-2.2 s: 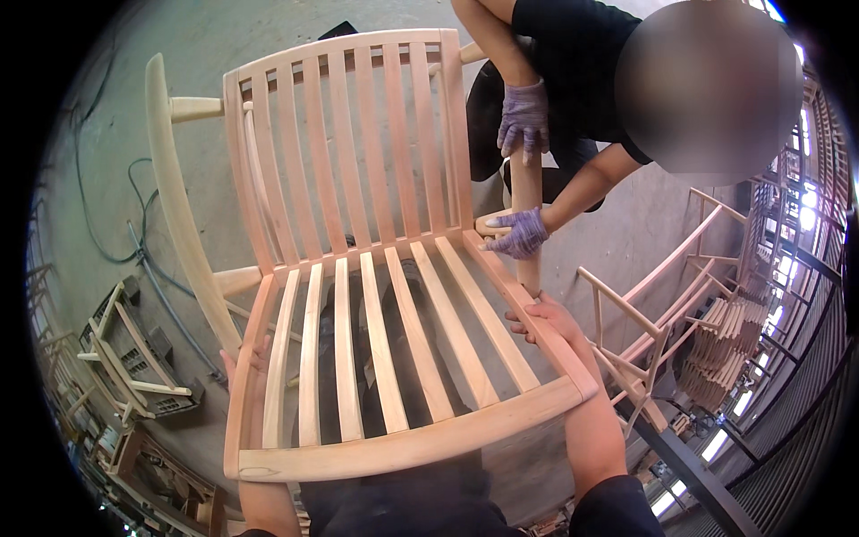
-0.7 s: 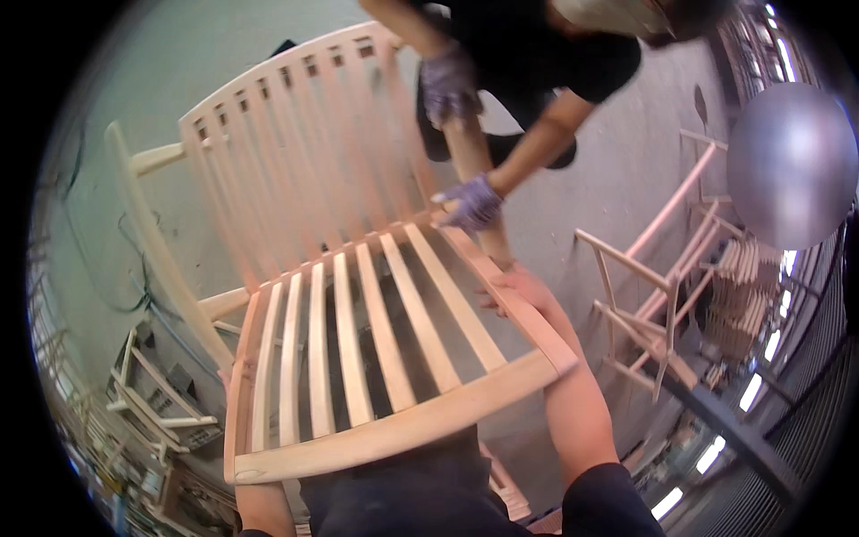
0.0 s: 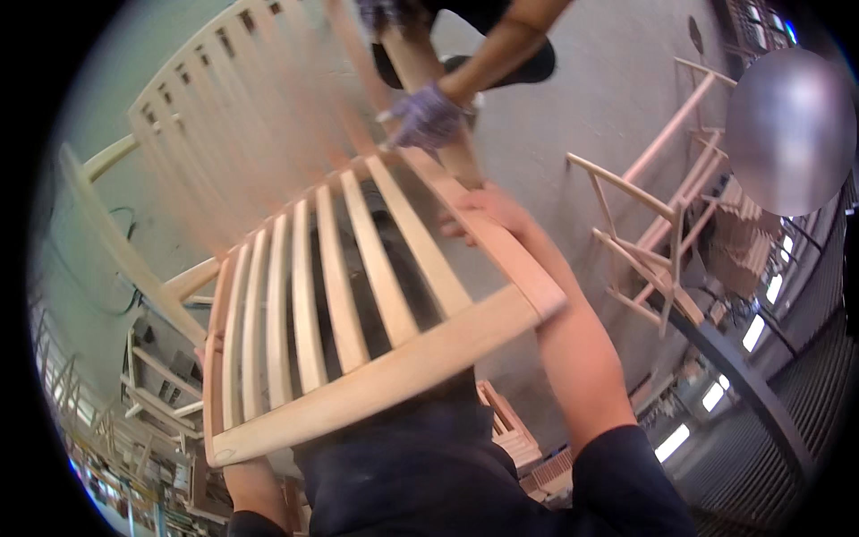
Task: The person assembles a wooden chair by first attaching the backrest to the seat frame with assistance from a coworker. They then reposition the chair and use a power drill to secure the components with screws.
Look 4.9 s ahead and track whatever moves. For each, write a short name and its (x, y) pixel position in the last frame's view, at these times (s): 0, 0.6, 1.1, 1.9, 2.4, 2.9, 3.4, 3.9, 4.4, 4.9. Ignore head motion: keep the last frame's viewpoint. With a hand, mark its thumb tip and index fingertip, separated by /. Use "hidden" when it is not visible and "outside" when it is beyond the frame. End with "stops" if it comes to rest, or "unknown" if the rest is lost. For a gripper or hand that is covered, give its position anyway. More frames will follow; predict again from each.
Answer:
slatted wooden armchair: (306, 201) (297, 209) (302, 203) (308, 199) (297, 205) (291, 210) (291, 211) (290, 201) stops
left hand: (193, 341)/(224, 323) (200, 348)/(234, 324) (197, 347)/(227, 328) (192, 376)/(216, 351) (208, 376)/(208, 357) (224, 356)/(230, 337) (231, 351)/(231, 349) (227, 372)/(234, 352) (328, 341)/(325, 330) (326, 351)/(323, 343)
right hand: (459, 201)/(457, 192) (475, 202)/(470, 187) (473, 204)/(470, 190) (468, 190)/(461, 191) (474, 189)/(457, 189) (495, 189)/(481, 183) (506, 209)/(489, 199) (492, 255)/(481, 243) (478, 354)/(481, 346) (434, 381)/(439, 374)

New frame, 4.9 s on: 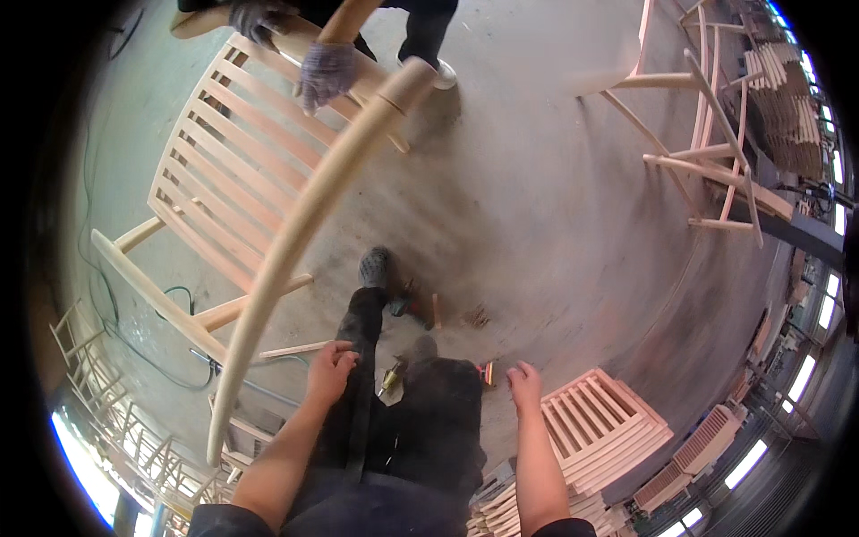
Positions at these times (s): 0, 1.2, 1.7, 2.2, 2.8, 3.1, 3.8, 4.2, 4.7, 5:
green DCA cordless drill: (407, 303) (407, 303) (421, 285) (456, 276) stops
left hand: (351, 354)/(350, 348) (374, 331)/(359, 320) (371, 314)/(371, 297) (421, 303)/(425, 289) (418, 339)/(409, 321) (368, 301)/(333, 271) (352, 250)/(316, 220) (336, 229)/(289, 222) (328, 227)/(288, 226) (325, 225)/(285, 226)
right hand: (510, 373)/(518, 364) (421, 325)/(425, 318) (420, 292)/(423, 282) (447, 326)/(457, 317) (444, 290)/(469, 279) stops

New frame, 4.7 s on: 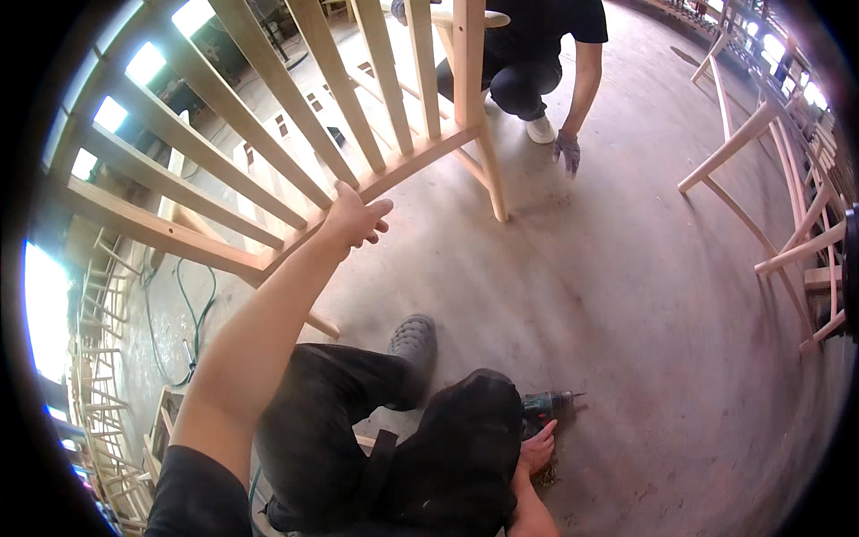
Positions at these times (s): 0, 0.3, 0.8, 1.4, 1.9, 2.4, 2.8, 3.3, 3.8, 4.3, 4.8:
left hand: (389, 203)/(344, 193) (387, 197)/(341, 189) (380, 198)/(332, 186) (380, 193)/(334, 184) (379, 190)/(352, 193) (402, 248)/(389, 230) (395, 276)/(392, 251) (395, 278)/(392, 256) (402, 277)/(399, 257) (433, 299)/(436, 273) (481, 279)/(486, 270)

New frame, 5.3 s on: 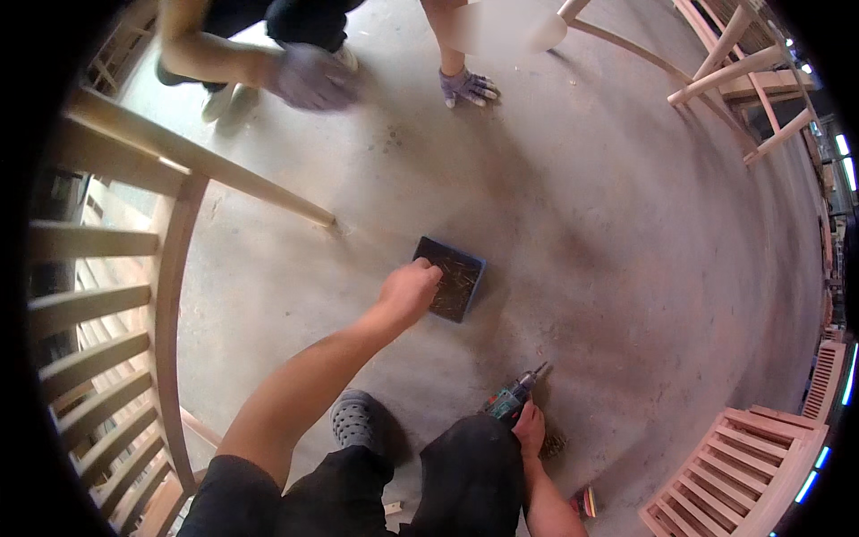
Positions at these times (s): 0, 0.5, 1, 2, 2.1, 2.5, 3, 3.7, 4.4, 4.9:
green DCA cordless drill: (509, 403) (508, 401) (519, 394) (405, 476) (397, 453) (350, 305) (311, 254) stops
long metal screw: hidden hidden (327, 389) (219, 455) (199, 423) (231, 252) (218, 216) (218, 211) (228, 219) (225, 221)
left hand: (431, 289)/(434, 282) (429, 283)/(433, 278) (322, 402)/(328, 372) (197, 450)/(196, 429) (199, 425)/(195, 400) (237, 257)/(241, 248) (228, 219)/(231, 215) (225, 214)/(227, 211) (231, 218)/(231, 214) (241, 295)/(209, 283)
right hand: (502, 418)/(529, 400) (506, 416)/(530, 401) (516, 412)/(541, 395) (363, 506)/(365, 491) (358, 489)/(359, 473) (332, 345)/(322, 345) (299, 281)/(279, 285) (296, 280)/(280, 279) (303, 278)/(287, 282) (295, 279)/(281, 283)

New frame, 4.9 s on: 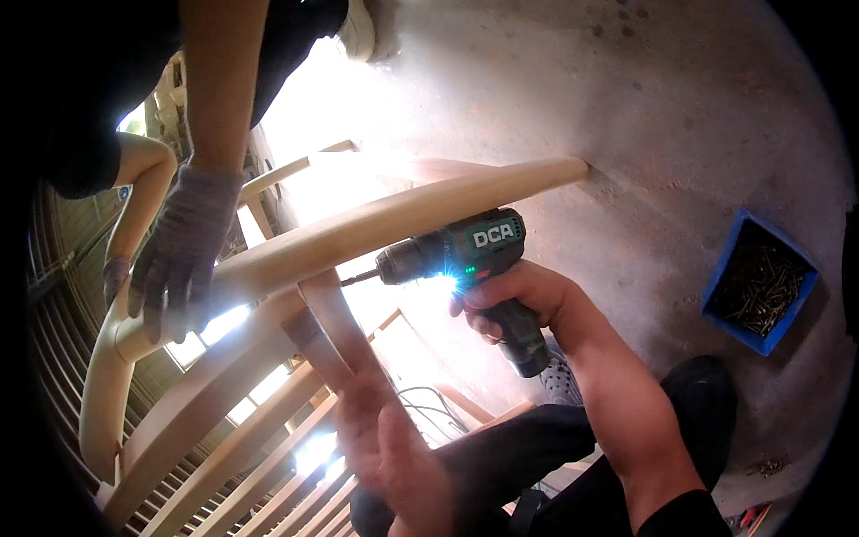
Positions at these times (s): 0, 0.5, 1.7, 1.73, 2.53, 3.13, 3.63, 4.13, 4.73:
left hand: (387, 403)/(359, 373) (394, 422)/(332, 387) (345, 436)/(328, 399) (345, 436)/(328, 398) (363, 435)/(341, 398) (365, 429)/(353, 404) (355, 439)/(320, 390) (364, 425)/(343, 401) (366, 425)/(347, 399)
right hand: (469, 304)/(456, 306) (467, 305)/(459, 303) (467, 317)/(459, 304) (467, 317)/(458, 304) (465, 318)/(453, 305) (463, 318)/(451, 306) stops

